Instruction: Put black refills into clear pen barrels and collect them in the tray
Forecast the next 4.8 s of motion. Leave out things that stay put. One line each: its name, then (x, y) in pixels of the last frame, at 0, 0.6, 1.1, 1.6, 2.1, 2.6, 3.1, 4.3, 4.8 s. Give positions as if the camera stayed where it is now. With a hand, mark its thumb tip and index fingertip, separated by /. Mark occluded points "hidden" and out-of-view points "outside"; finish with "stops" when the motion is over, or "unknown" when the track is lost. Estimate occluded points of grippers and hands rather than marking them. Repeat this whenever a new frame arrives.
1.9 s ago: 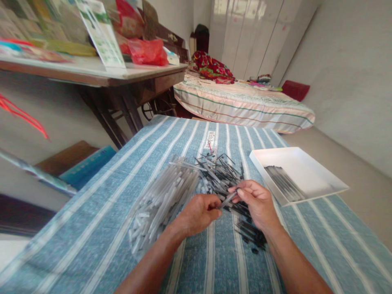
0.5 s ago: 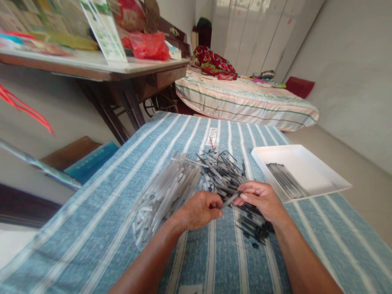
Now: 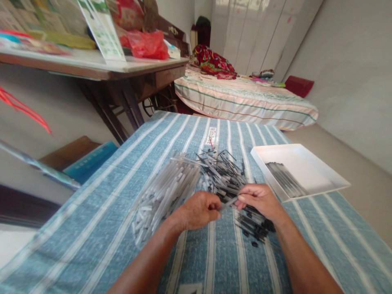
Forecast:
clear pen barrel: (230, 203) (230, 203) (229, 201) (230, 202) (229, 203) (228, 201) (217, 185) (188, 168) (194, 170)
left hand: (217, 216)/(217, 220) (217, 216)/(216, 219) (217, 215)/(216, 219) (217, 216)/(215, 219) (217, 216)/(217, 220) (218, 211)/(216, 215) (222, 194)/(217, 199) (198, 173)/(195, 179) (203, 177)/(199, 182)
right hand: (238, 198)/(238, 201) (237, 193)/(242, 207) (236, 194)/(238, 201) (237, 190)/(242, 204) (235, 192)/(244, 206) (235, 192)/(242, 203) (225, 203)/(227, 207) (209, 207)/(208, 211) (209, 205)/(211, 209)

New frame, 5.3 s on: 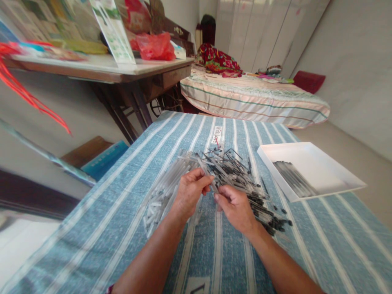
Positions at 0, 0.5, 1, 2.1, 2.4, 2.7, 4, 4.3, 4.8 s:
clear pen barrel: (205, 170) (205, 174) (208, 175) (303, 175) (301, 177) (301, 177) hidden hidden hidden
left hand: (214, 176)/(211, 184) (215, 179)/(212, 186) (216, 180)/(215, 188) (220, 183)/(218, 188) (218, 183)/(215, 188) (216, 184)/(214, 187) (209, 199)/(213, 201) (206, 195)/(210, 196) (212, 200)/(214, 205)
right hand: (216, 196)/(216, 199) (219, 196)/(217, 201) (220, 197)/(218, 204) (312, 180)/(310, 182) (309, 182)/(307, 186) (309, 183)/(308, 187) (253, 188)/(248, 190) (237, 190)/(233, 193) (240, 193)/(238, 192)

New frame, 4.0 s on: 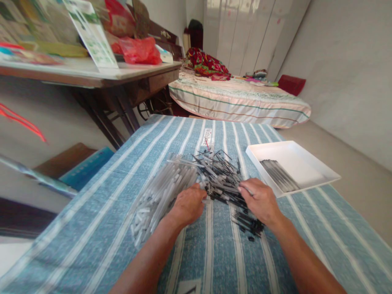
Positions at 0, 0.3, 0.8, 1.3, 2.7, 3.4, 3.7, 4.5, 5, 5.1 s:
clear pen barrel: hidden hidden hidden (224, 191) (230, 199) (223, 207) (223, 206) (231, 206) stops
left hand: (200, 203)/(204, 204) (196, 198)/(201, 199) (203, 203)/(205, 207) (205, 198)/(206, 198) (212, 192)/(209, 196) (217, 197)/(210, 203) (219, 191)/(219, 193) (227, 203)/(229, 204) (228, 204)/(230, 201) (227, 204)/(230, 200)
right hand: (241, 188)/(237, 191) (226, 191)/(223, 194) (230, 193)/(228, 193) (234, 194)/(234, 196) (224, 200)/(229, 206) (218, 213)/(226, 218) (219, 216)/(226, 220) (219, 212)/(227, 219) (221, 211)/(229, 216) (221, 211)/(230, 217)

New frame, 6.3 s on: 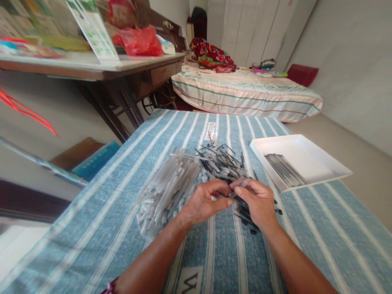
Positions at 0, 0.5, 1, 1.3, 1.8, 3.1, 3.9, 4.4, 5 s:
clear pen barrel: (235, 186) (214, 172) (221, 183) (226, 189) (227, 193) (227, 197) stops
black pen refill: hidden hidden (235, 192) (245, 187) (244, 191) hidden hidden hidden hidden
left hand: (234, 203)/(234, 197) (215, 182)/(218, 180) (218, 192)/(224, 193) (221, 198)/(226, 200) (221, 201)/(224, 205) (222, 203)/(217, 212) stops
right hand: (235, 189)/(235, 191) (225, 201)/(222, 205) (233, 193)/(234, 192) (240, 189)/(241, 187) (241, 191)/(238, 195) (241, 196)/(241, 196) (240, 198)/(239, 192) (237, 194)/(240, 204) (237, 191)/(236, 198)

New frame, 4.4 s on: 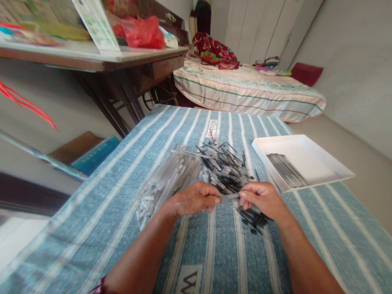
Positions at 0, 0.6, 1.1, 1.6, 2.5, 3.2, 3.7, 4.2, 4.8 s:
clear pen barrel: (229, 197) (229, 195) (230, 195) (231, 195) (232, 192) (243, 187) (243, 186) (246, 183) (247, 184)
left hand: (222, 203)/(218, 211) (222, 202)/(218, 209) (223, 203)/(218, 210) (223, 203)/(219, 209) (220, 194)/(220, 200) (217, 200)/(214, 202) (220, 202)/(219, 205) (225, 193)/(227, 197) (229, 195)/(230, 198)
right hand: (239, 193)/(242, 203) (238, 191)/(238, 197) (240, 187)/(244, 203) (240, 185)/(244, 202) (237, 183)/(244, 199) (248, 178)/(248, 183) (249, 178)/(249, 180) stops

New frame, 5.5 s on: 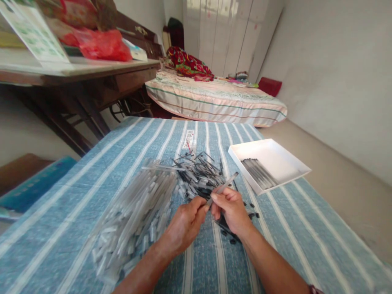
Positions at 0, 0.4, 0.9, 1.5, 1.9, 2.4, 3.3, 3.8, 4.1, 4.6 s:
clear pen barrel: (220, 189) (261, 161) (266, 167) hidden hidden hidden hidden hidden hidden hidden
clear pen barrel: hidden hidden hidden hidden hidden hidden (163, 188) (164, 188) (169, 187) (186, 198)
black pen refill: hidden hidden hidden hidden hidden hidden hidden hidden (221, 225) (213, 209)
left hand: (207, 207)/(207, 215) (203, 205)/(204, 203) (190, 197)/(190, 199) (183, 196)/(183, 198) (175, 198)/(178, 200) (166, 222)/(166, 223) (175, 196)/(173, 204) (172, 187)/(170, 187) (172, 189)/(173, 181) (184, 199)/(181, 189)
right hand: (212, 195)/(211, 198) (251, 166)/(256, 175) (267, 173)/(273, 179) (248, 175)/(251, 183) (209, 203)/(210, 206) (207, 207)/(208, 206) (210, 208)/(211, 207) (216, 214)/(216, 218) (226, 229)/(229, 234) (222, 213)/(221, 220)

